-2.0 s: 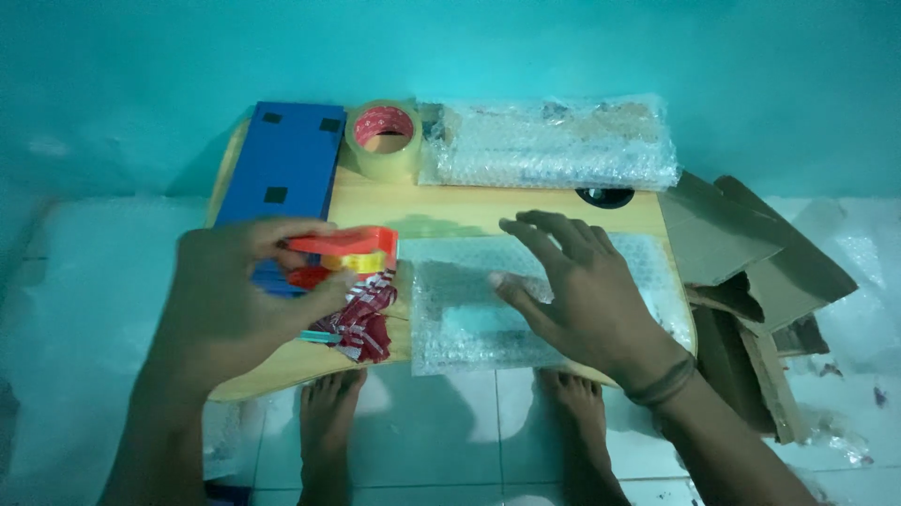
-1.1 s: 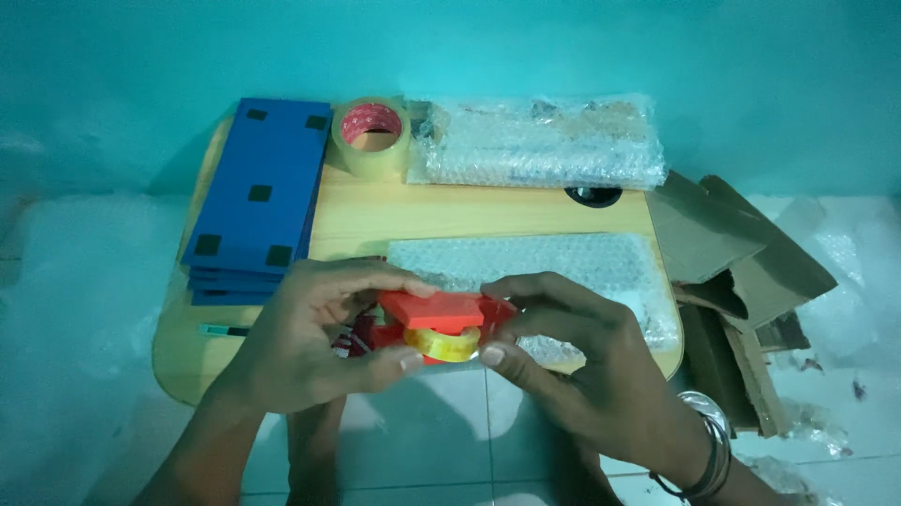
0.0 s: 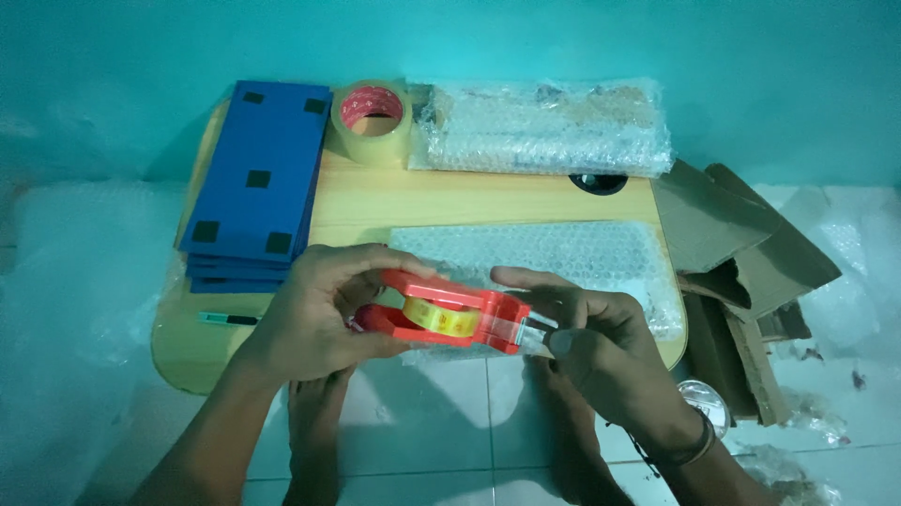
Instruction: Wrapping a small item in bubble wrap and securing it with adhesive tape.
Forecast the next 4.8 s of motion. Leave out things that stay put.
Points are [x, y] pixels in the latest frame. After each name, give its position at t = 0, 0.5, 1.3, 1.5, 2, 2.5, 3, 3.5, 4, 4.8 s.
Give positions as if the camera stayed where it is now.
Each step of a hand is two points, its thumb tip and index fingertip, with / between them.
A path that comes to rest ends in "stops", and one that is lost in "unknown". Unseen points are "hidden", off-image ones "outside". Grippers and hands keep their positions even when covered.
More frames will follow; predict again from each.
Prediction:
red tape dispenser: [450, 315] [452, 312] [473, 322] [482, 327] [473, 333] [351, 202] [359, 208] stops
flat item in bubble wrap: [529, 270] [529, 270] [529, 270] [529, 270] [529, 270] [529, 270] [525, 291] [535, 296] stops
left hand: [418, 350]/[430, 272] [419, 353]/[429, 279] [428, 358]/[443, 281] [432, 363]/[449, 286] [426, 366]/[444, 289] [344, 235]/[323, 186] [395, 249]/[387, 192] [509, 261]/[502, 269] [416, 239]/[418, 238] [443, 285]/[446, 262]
right hand: [560, 345]/[586, 353] [568, 340]/[582, 360] [551, 349]/[582, 356] [555, 356]/[584, 359] [560, 333]/[591, 347] [555, 344]/[566, 289] [514, 351]/[533, 271] [514, 352]/[527, 281] [495, 373]/[503, 276] [487, 359]/[458, 274]

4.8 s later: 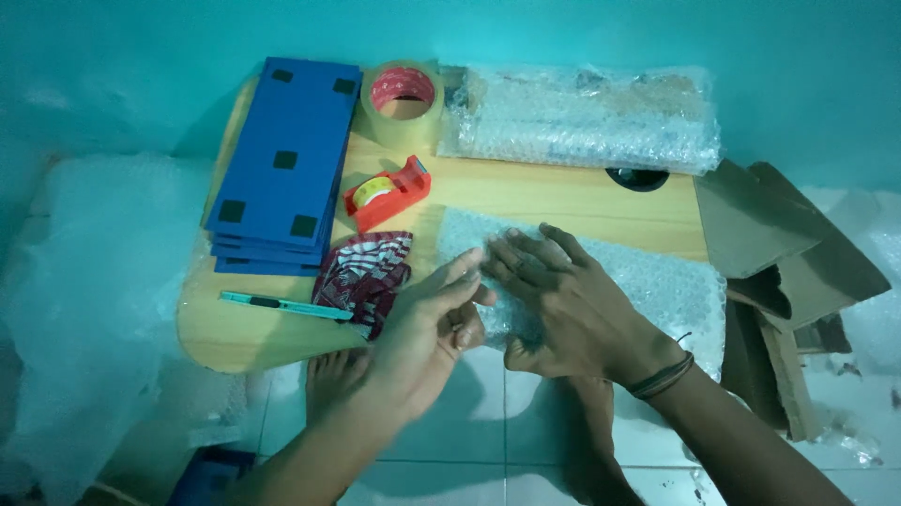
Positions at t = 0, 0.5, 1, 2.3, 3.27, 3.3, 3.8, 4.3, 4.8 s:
red tape dispenser: [387, 194] [387, 194] [387, 194] [387, 194] [387, 194] [387, 194] [399, 183] [559, 269] [558, 287]
flat item in bubble wrap: [577, 292] [579, 296] [579, 297] [576, 294] [570, 293] [571, 293] [596, 296] stops
left hand: [473, 274]/[473, 251] [443, 272]/[475, 263] [462, 309]/[453, 270] [427, 312]/[463, 282] [398, 246]/[407, 183] [393, 239]/[402, 170] [377, 216]/[372, 160] [473, 277]/[527, 243] [483, 281]/[533, 255]
right hand: [512, 351]/[485, 263] [522, 356]/[478, 258] [512, 364]/[475, 268] [517, 348]/[480, 269] [511, 347]/[486, 274] [511, 349]/[488, 273] [665, 287]/[664, 248] [550, 323]/[553, 276] [565, 329]/[570, 334]

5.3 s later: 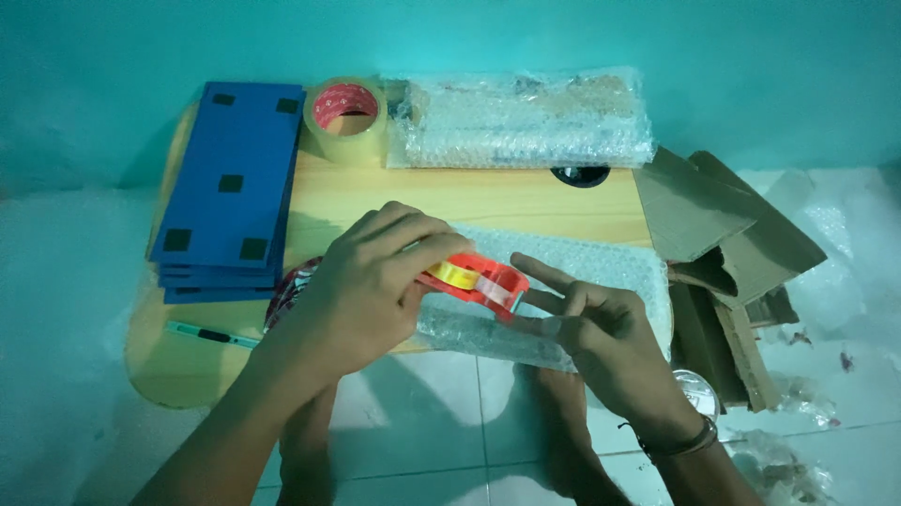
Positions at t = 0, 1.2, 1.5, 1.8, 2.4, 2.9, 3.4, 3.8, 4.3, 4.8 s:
red tape dispenser: [472, 280] [480, 288] [483, 290] [487, 290] [352, 198] stops
left hand: [413, 279]/[464, 243] [418, 282]/[471, 248] [435, 292]/[476, 251] [436, 289]/[480, 255] [334, 238]/[331, 174] [396, 238]/[388, 199] [509, 326]/[513, 323] [480, 255]/[480, 254] [499, 287]/[495, 293] [495, 290]/[465, 266]
right hand: [566, 333]/[574, 342] [540, 322]/[586, 340] [544, 327]/[588, 346] [545, 320]/[596, 341] [587, 320]/[584, 310] [543, 344]/[540, 328] [509, 351]/[503, 334] [549, 324]/[557, 303] [502, 338]/[509, 282] [501, 340]/[521, 254]

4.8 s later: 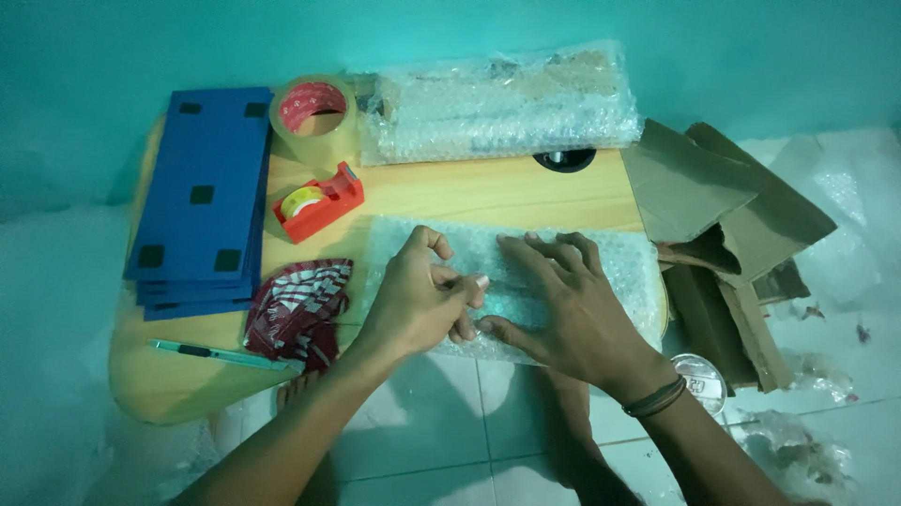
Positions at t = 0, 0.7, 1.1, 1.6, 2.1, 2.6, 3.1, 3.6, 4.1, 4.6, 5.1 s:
left hand: [480, 282]/[447, 259] [473, 271]/[438, 258] [476, 278]/[446, 259] [453, 295]/[448, 267] [437, 298]/[456, 271] [458, 286]/[462, 291] [469, 290]/[467, 271] [466, 265]/[477, 265] [459, 266]/[480, 253] [452, 252]/[459, 235] [465, 253]/[474, 234]
right hand: [489, 334]/[505, 244] [488, 334]/[494, 248] [486, 338]/[477, 255] [483, 336]/[483, 252] [477, 331]/[482, 256] [480, 332]/[485, 255] [484, 332]/[477, 251] [472, 328]/[493, 269] [470, 324]/[495, 263] [480, 330]/[497, 272] [489, 266]/[486, 240]

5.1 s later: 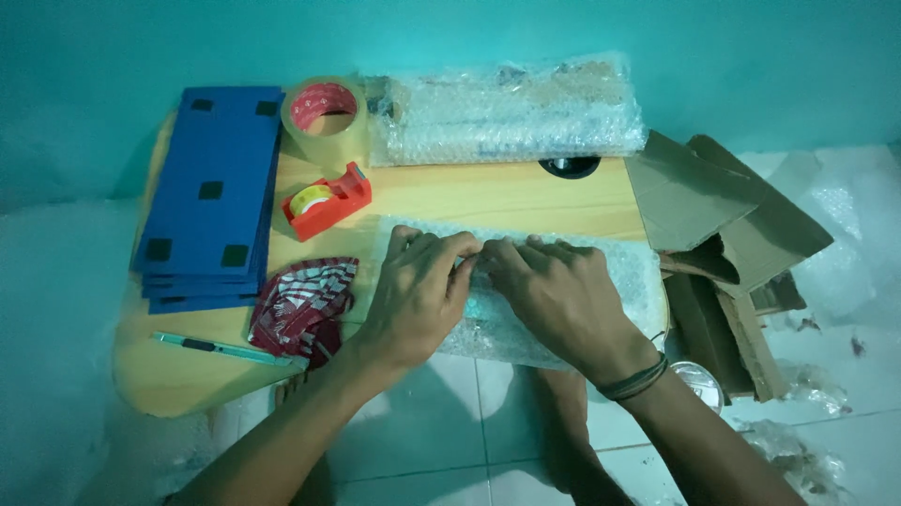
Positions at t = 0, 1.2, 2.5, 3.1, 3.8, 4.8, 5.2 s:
red tape dispenser: [327, 202] [327, 202] [327, 202] [327, 202] [412, 245] [457, 292] [460, 295]
left hand: [474, 256]/[484, 238] [482, 264]/[490, 281] [479, 342]/[469, 317] [409, 279]/[414, 247] [383, 268]/[401, 219] [406, 295]/[442, 249] [409, 294]/[444, 250]
right hand: [497, 270]/[496, 244] [493, 302]/[518, 258] [510, 298]/[488, 279] [578, 262]/[549, 227] [487, 281]/[482, 222] [548, 325]/[572, 339] [531, 331]/[564, 341]

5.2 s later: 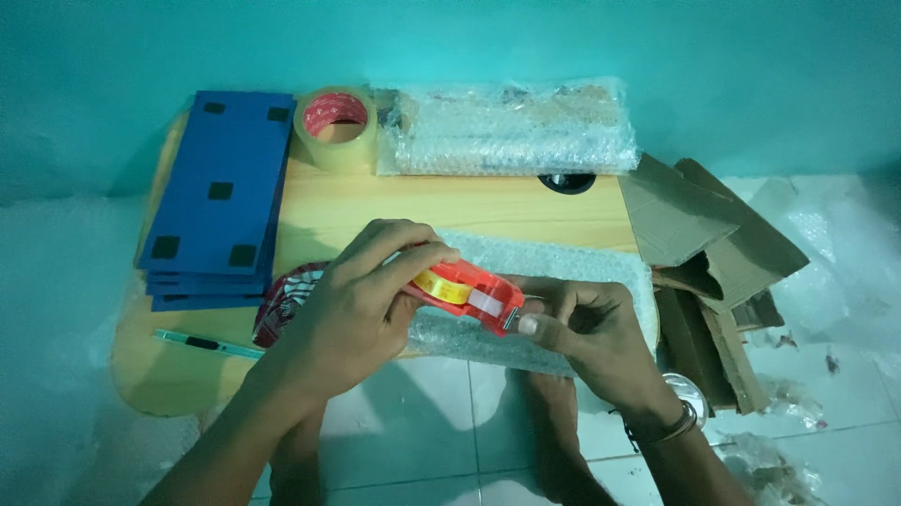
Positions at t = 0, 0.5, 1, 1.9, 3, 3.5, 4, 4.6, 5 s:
red tape dispenser: [465, 292] [457, 286] [331, 213] [348, 234] stops
flat item in bubble wrap: [521, 306] [521, 306] [521, 306] [520, 301] [516, 314] [512, 314] [508, 315] stops
left hand: [412, 293]/[448, 251] [414, 297]/[443, 245] [315, 240]/[304, 195] [581, 342]/[602, 327] [585, 359]/[563, 368] [575, 305]/[579, 304] [585, 350]/[584, 338] [563, 348]/[581, 334] [545, 363]/[569, 353]
right hand: [529, 332]/[559, 343] [554, 306]/[596, 329] [631, 318]/[621, 305] [634, 361]/[596, 350] [626, 323]/[634, 371] [587, 369]/[595, 327] [588, 367]/[595, 330] [589, 368]/[594, 336] [588, 372]/[594, 327]

